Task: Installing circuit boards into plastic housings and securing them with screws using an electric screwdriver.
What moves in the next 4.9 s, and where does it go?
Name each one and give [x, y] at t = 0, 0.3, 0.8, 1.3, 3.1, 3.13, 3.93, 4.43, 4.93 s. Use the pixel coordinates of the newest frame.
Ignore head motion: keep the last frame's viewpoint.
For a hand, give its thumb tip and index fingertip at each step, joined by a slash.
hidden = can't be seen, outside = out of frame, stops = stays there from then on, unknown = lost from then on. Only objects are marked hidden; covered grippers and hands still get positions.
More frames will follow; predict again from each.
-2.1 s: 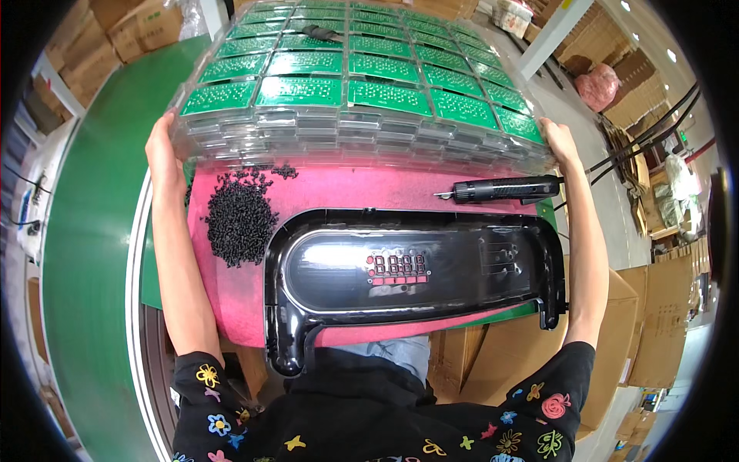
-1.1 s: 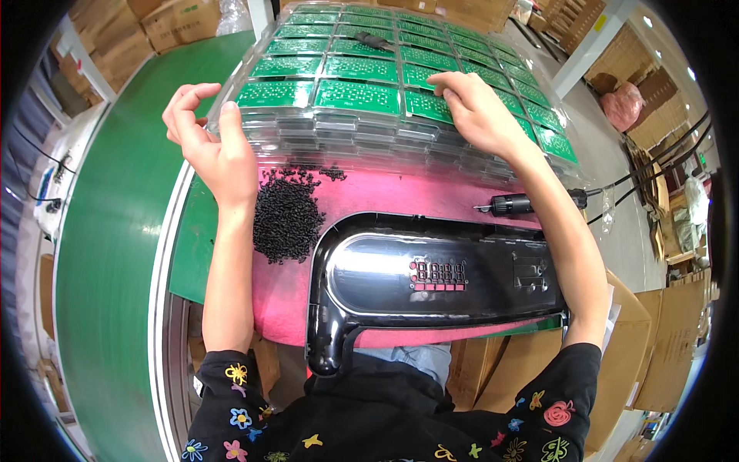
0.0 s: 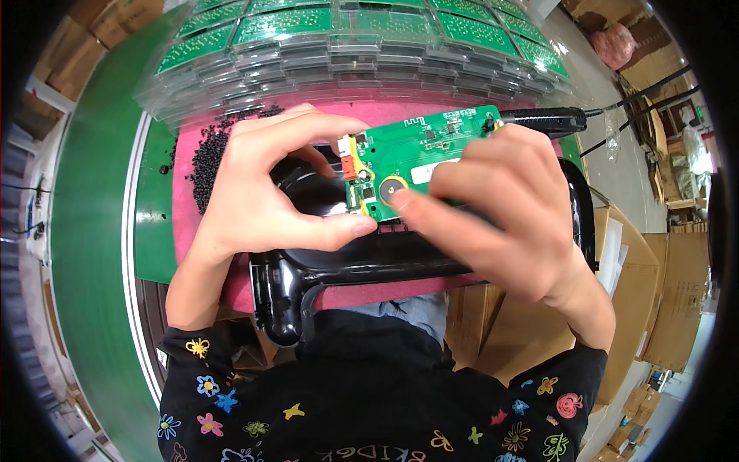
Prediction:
green circuit board: [416, 159] [421, 268] [412, 254] [407, 216] [400, 209] stops
black electric screwdriver: [537, 121] [537, 121] [537, 121] [537, 121] [544, 114] [543, 109] [519, 159] [525, 185] [519, 188]
handful of small black screws: hidden hidden hidden hidden hidden hidden [385, 171] [393, 184] [391, 190]
left hand: [365, 220]/[368, 129] [365, 283]/[384, 218] [355, 267]/[375, 210] [351, 237]/[369, 181] [254, 152]/[256, 134] [253, 150]/[254, 134] [364, 167]/[370, 154] [387, 205]/[373, 184] [390, 214]/[384, 178]
right hand: [440, 217]/[408, 194] [468, 259]/[471, 239] [460, 296]/[465, 227] [456, 240]/[459, 191] [579, 101]/[606, 94] [580, 98]/[608, 92] [638, 140]/[596, 94] [634, 213]/[618, 145] [617, 235]/[600, 156]

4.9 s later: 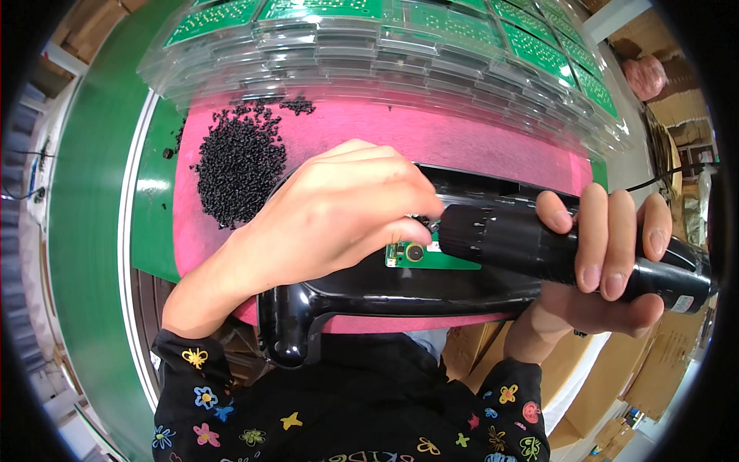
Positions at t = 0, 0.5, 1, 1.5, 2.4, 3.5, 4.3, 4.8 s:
black electric screwdriver: [566, 251] [564, 257] [594, 251] [591, 243] [593, 222] [585, 264] [561, 273] [546, 256]
left hand: [422, 249]/[423, 209] [410, 214]/[410, 203] [414, 205]/[389, 198] [409, 254]/[409, 234] [410, 232]/[398, 229] [422, 255]/[414, 235] [417, 224]/[415, 210] [408, 187]/[387, 183]
right hand: [647, 342]/[657, 253] [647, 341]/[654, 258] [660, 293]/[633, 213] [653, 269]/[620, 198] [617, 230]/[588, 179] [674, 322]/[676, 268] [631, 348]/[639, 273] [584, 316]/[575, 230]

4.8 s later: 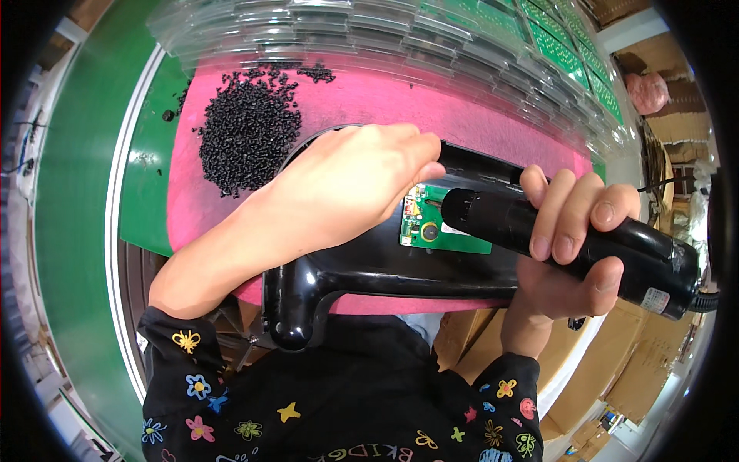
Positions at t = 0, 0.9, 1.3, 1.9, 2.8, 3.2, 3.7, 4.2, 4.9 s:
black electric screwdriver: [566, 240] [577, 236] [576, 258] [580, 252] [562, 259] [555, 250] [589, 268] [591, 293] [608, 267]
handful of small black screws: hidden hidden [429, 206] [435, 209] hidden hidden hidden [439, 221] hidden
left hand: [429, 164]/[406, 159] [411, 200]/[407, 187] [421, 221]/[416, 193] [425, 214]/[418, 194] [449, 189]/[403, 187] [433, 182]/[419, 172] [422, 216]/[415, 195] [427, 237]/[427, 215] [398, 240]/[437, 183]
right hand: [613, 291]/[602, 214] [621, 319]/[627, 227] [652, 342]/[663, 280] [650, 324]/[657, 259] [570, 346]/[588, 248] [471, 337]/[508, 263] [642, 358]/[648, 266] [653, 411]/[681, 334] [640, 290]/[636, 238]

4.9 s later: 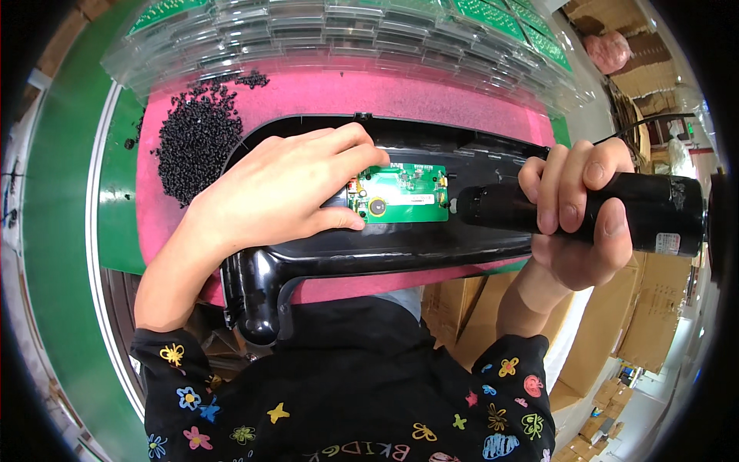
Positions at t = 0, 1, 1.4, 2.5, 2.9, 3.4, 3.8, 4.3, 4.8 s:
black plastic housing: [390, 206] [390, 206] [390, 206] [398, 94] [56, 351] stops
green circuit board: [400, 193] [400, 193] [400, 193] [226, 227] hidden hidden hidden hidden hidden
black electric screwdriver: [577, 209] [579, 189] [573, 196] [540, 125] [532, 111] stops
black plastic housing: hidden hidden hidden hidden hidden hidden hidden [543, 328] [575, 289]
white foam sheet: hidden hidden hidden [556, 303] [556, 303] [556, 303] [562, 317] [593, 336] [596, 327]
left hand: [351, 222]/[378, 159] [351, 222]/[371, 167] [363, 197]/[371, 156] [117, 272]/[75, 249] [21, 284]/[18, 261] unknown
right hand: [611, 215]/[593, 162] [584, 239]/[562, 170] [587, 255]/[554, 173] [658, 250]/[666, 244] [572, 271]/[584, 274] [551, 269]/[566, 256] [563, 281]/[582, 265] [590, 262]/[600, 254] [552, 286]/[546, 282]

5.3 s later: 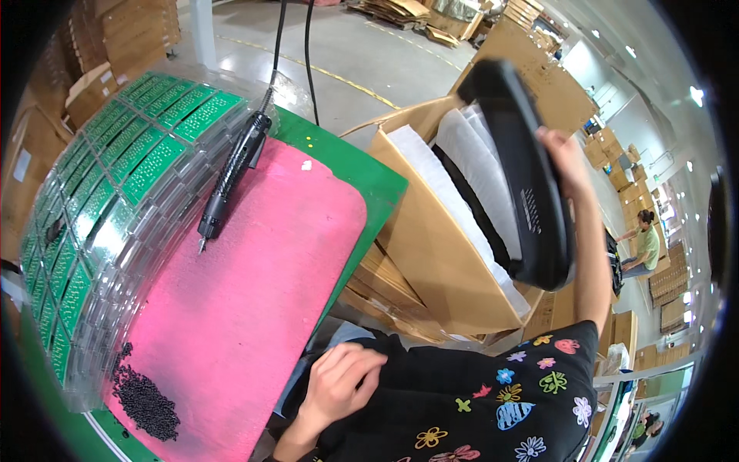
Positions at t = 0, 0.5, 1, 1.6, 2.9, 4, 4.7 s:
black plastic housing: [522, 179] [384, 221] [255, 315] [246, 306] [231, 321] stops
green circuit board: [152, 169] [152, 169] [152, 169] [153, 165] [248, 344] [218, 318] [216, 321]
left hand: [375, 368]/[381, 355] [378, 359]/[319, 322] [205, 403]/[176, 387] [174, 318]/[159, 325] [239, 386]/[204, 337] [221, 366]/[188, 324] [220, 366]/[187, 325]
right hand: [533, 130]/[532, 145] [493, 91]/[445, 55] [335, 290]/[283, 285] [155, 147]/[138, 141] [279, 316]/[257, 292] [266, 289]/[226, 269] [265, 291]/[226, 274]

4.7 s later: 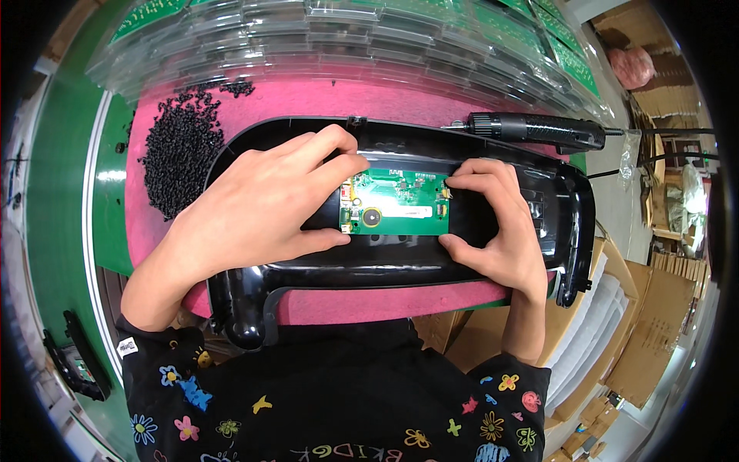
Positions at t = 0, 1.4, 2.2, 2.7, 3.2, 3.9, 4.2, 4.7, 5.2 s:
black electric screwdriver: [533, 129] [545, 127] [550, 86] [516, 167] [527, 187] [561, 225] [551, 224] [559, 235] [583, 216]
left hand: [327, 231]/[361, 164] [335, 203]/[338, 144] [203, 116]/[206, 107] [359, 196]/[361, 180] [365, 215]/[369, 178] [360, 194]/[365, 178] [362, 205]/[365, 187] [357, 194]/[355, 181] [353, 192]/[344, 180]
right hand: [453, 237]/[456, 184] [544, 177]/[565, 131] [559, 62]/[552, 36] [611, 178]/[595, 129] [632, 220]/[621, 156] [651, 281]/[659, 233] [638, 287]/[649, 231] [644, 313]/[660, 262] [628, 224]/[617, 175]

